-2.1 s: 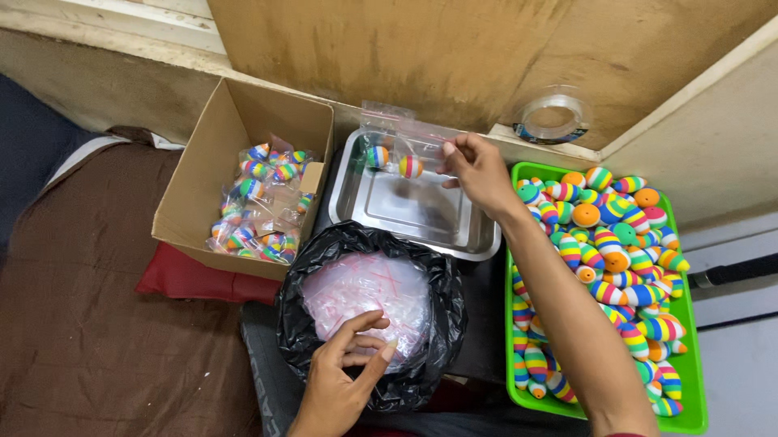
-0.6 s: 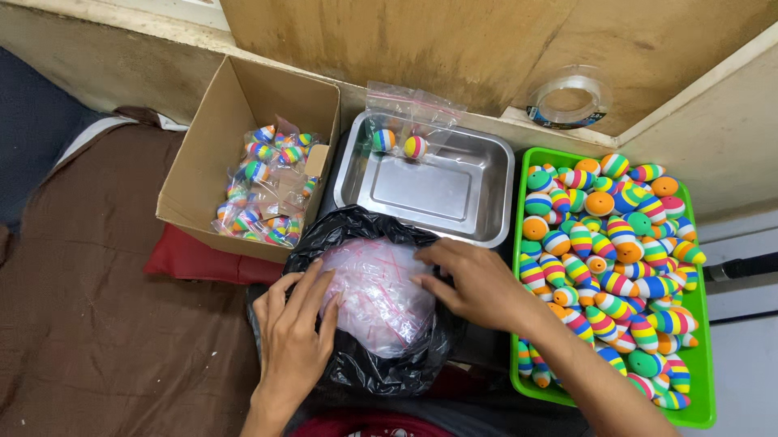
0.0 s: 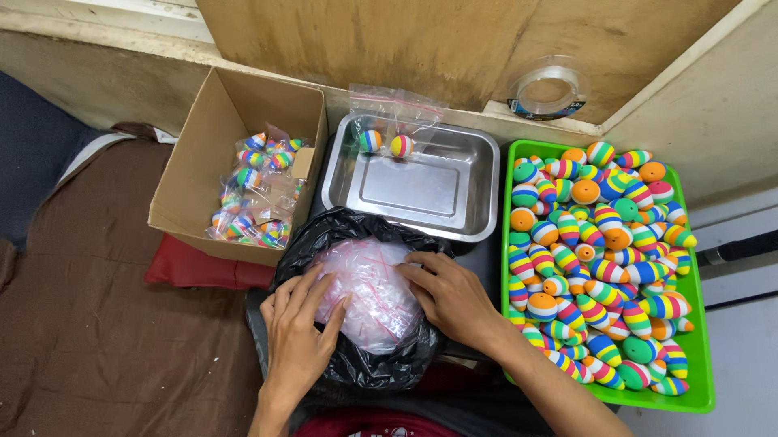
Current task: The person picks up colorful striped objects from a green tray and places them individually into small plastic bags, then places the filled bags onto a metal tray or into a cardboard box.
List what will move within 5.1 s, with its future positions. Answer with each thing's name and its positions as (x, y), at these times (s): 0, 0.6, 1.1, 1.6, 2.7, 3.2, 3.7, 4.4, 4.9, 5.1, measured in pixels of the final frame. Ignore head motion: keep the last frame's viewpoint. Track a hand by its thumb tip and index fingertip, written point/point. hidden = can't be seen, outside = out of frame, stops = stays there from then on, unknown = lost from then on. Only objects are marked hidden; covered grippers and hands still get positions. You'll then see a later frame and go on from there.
clear zip bag: hidden (399, 309) (416, 305) (470, 332) (500, 330) (518, 335) (521, 342) (477, 311) (460, 310) (459, 309)
striped float with orange and yellow ends: (521, 220) (521, 220) (521, 220) (521, 220) (521, 220) (521, 220) (521, 220) (521, 220) (525, 223) (534, 230)
left hand: (345, 304)/(336, 278) (369, 316)/(357, 297) (403, 298)/(417, 292) (463, 324)/(464, 344) (502, 318)/(491, 329) (538, 380)/(533, 306) (532, 355)/(529, 314) (491, 314)/(491, 280) (461, 277)/(490, 276) (457, 269)/(484, 280)
right hand: (409, 283)/(397, 267) (417, 303)/(407, 293) (423, 350)/(414, 334) (496, 317)/(486, 294) (530, 331)/(531, 320) (539, 345)/(533, 352) (512, 364)/(504, 341) (558, 244)/(557, 227) (524, 229)/(532, 214) (537, 235)/(534, 214)

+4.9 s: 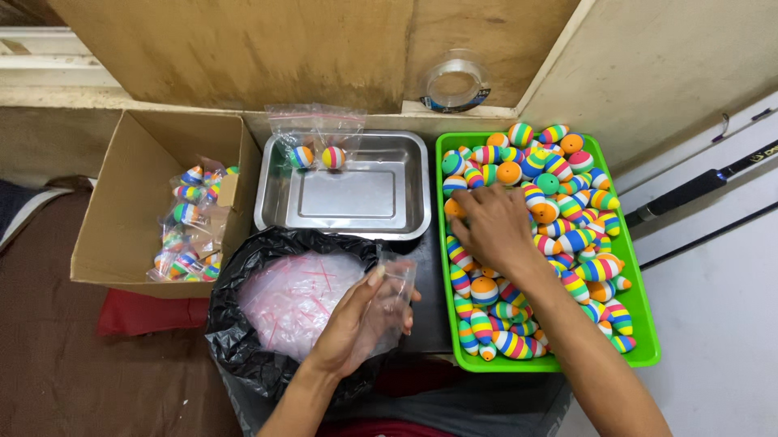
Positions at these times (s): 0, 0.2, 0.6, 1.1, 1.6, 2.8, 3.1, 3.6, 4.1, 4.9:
clear zip bag: (387, 303) (387, 302) (393, 305) (393, 290) (403, 276) (401, 272) (401, 273) (397, 280) (392, 285) (384, 288)
striped float with orange and yellow ends: (455, 209) (453, 214) (408, 250) (391, 313) (398, 298) (401, 289) (399, 287) (398, 291) (395, 294) (385, 298)
left hand: (379, 272)/(414, 266) (377, 265)/(410, 270) (387, 270)/(418, 265) (378, 259)/(418, 257) (413, 294)/(416, 265) (393, 255)/(404, 251) (393, 254)/(398, 245) (399, 262)/(402, 256) (392, 274)/(398, 270) (372, 273)/(377, 273)
right hand: (451, 215)/(458, 199) (451, 218)/(449, 199) (419, 256)/(414, 237) (408, 267)/(405, 264) (430, 255)/(426, 259) (443, 257)/(428, 232) (443, 261)/(431, 234) (419, 266)/(415, 266) (399, 274)/(398, 279) (407, 277)/(407, 282)

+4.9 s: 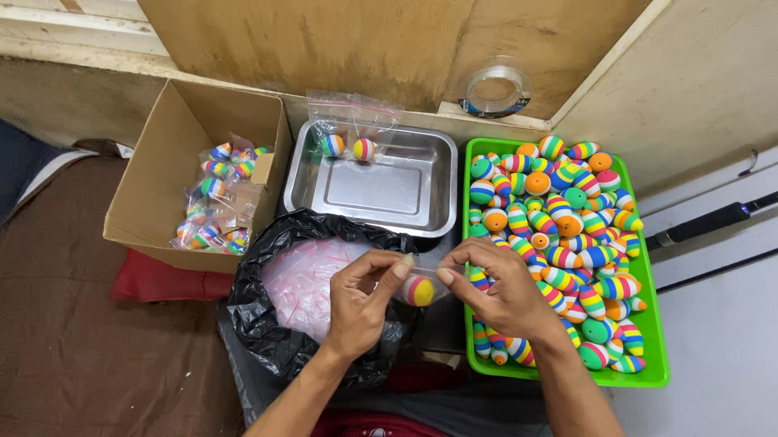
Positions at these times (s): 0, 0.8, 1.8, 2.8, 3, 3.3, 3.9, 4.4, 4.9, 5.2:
clear zip bag: (421, 279) (409, 270) (402, 144) (399, 130) (397, 132) (399, 139) stops
striped float with orange and yellow ends: (418, 290) (408, 282) (399, 159) (394, 146) (393, 149) (397, 154) stops
tiny clear zip bag: hidden hidden hidden hidden hidden hidden (366, 266) (387, 252) (409, 302) (412, 304)
left hand: (405, 265)/(410, 265) (385, 258)/(394, 252) (321, 296)/(325, 286) (322, 300)/(326, 292) (317, 306)/(321, 299) (312, 317)/(315, 310) (326, 320)/(328, 309) (342, 295)/(336, 269) (398, 315)/(403, 306) (424, 302)/(420, 298)
right hand: (441, 272)/(440, 277) (435, 263)/(427, 260) (407, 131)/(422, 125) (392, 160)/(387, 149) (383, 171)/(383, 154) (363, 211)/(362, 196) (376, 276)/(363, 261) (392, 276)/(383, 271) (427, 288)/(417, 282) (434, 288)/(427, 285)

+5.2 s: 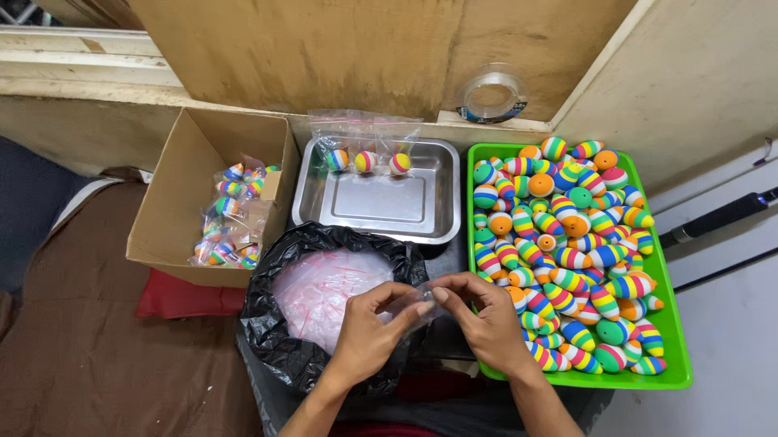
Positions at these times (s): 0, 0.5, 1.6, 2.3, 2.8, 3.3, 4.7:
tiny clear zip bag: (416, 307) (435, 305) (442, 310) (438, 302) (435, 302) (430, 305) (426, 293)
slim striped float with orange tip: (534, 320) (534, 320) (534, 320) (534, 320) (532, 318) (532, 320) (424, 299)
left hand: (427, 305)/(423, 301) (431, 299)/(432, 315) (461, 322)/(455, 290) (449, 316)/(446, 288) (447, 319)/(443, 285) (435, 313)/(443, 292) (434, 310)/(441, 295)
right hand: (437, 290)/(430, 288) (445, 282)/(455, 306) (460, 320)/(444, 307) (554, 331)/(552, 319) (532, 330)/(539, 314) (537, 335)/(543, 322) (441, 297)/(440, 292)

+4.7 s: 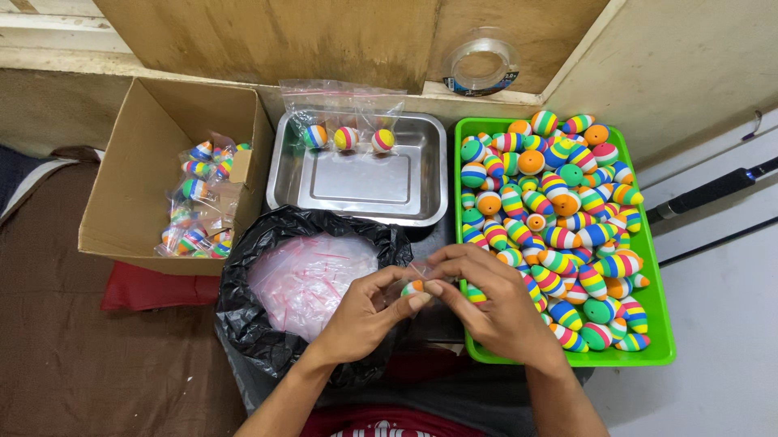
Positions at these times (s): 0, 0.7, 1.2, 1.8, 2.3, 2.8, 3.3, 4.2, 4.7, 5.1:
tiny clear zip bag: (415, 282) (418, 288) (415, 291) (411, 297) (409, 308) (398, 287) (406, 138) (413, 126) stops
slim striped float with orange tip: (412, 289) (413, 300) (411, 298) (412, 304) (409, 316) (404, 290) (407, 149) (410, 143) stops
left hand: (423, 299)/(429, 282) (416, 284)/(418, 268) (412, 279)/(412, 278) (408, 289)/(415, 290) (395, 298)/(403, 295) (371, 283)/(382, 262) (317, 310)/(326, 296) (313, 321)/(318, 311) (303, 329)/(308, 320) (311, 330)/(317, 320)
right hand: (430, 287)/(430, 281) (436, 289)/(435, 267) (435, 287)/(435, 266) (419, 294)/(423, 292) (428, 301)/(430, 303) (408, 276)/(403, 275) (416, 132)/(414, 134) (422, 154)/(412, 148) (347, 216)/(352, 200) (335, 267)/(330, 255)

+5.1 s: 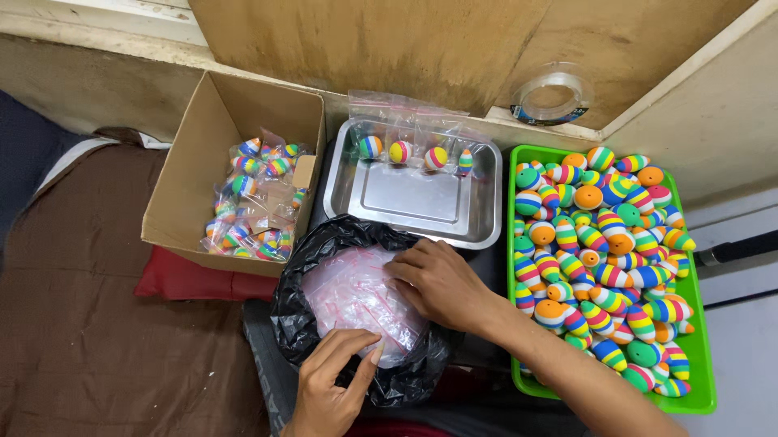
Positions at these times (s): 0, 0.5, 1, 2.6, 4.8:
tiny clear zip bag: hidden (394, 282) (417, 299) (493, 321) (506, 297)
left hand: (377, 350)/(382, 340) (380, 355)/(385, 344) (390, 340)/(392, 325) (480, 321)/(481, 332) unknown
right hand: (391, 284)/(386, 272) (393, 285)/(391, 277) (428, 303)/(419, 291) (538, 306)/(505, 310) (529, 307)/(515, 301)

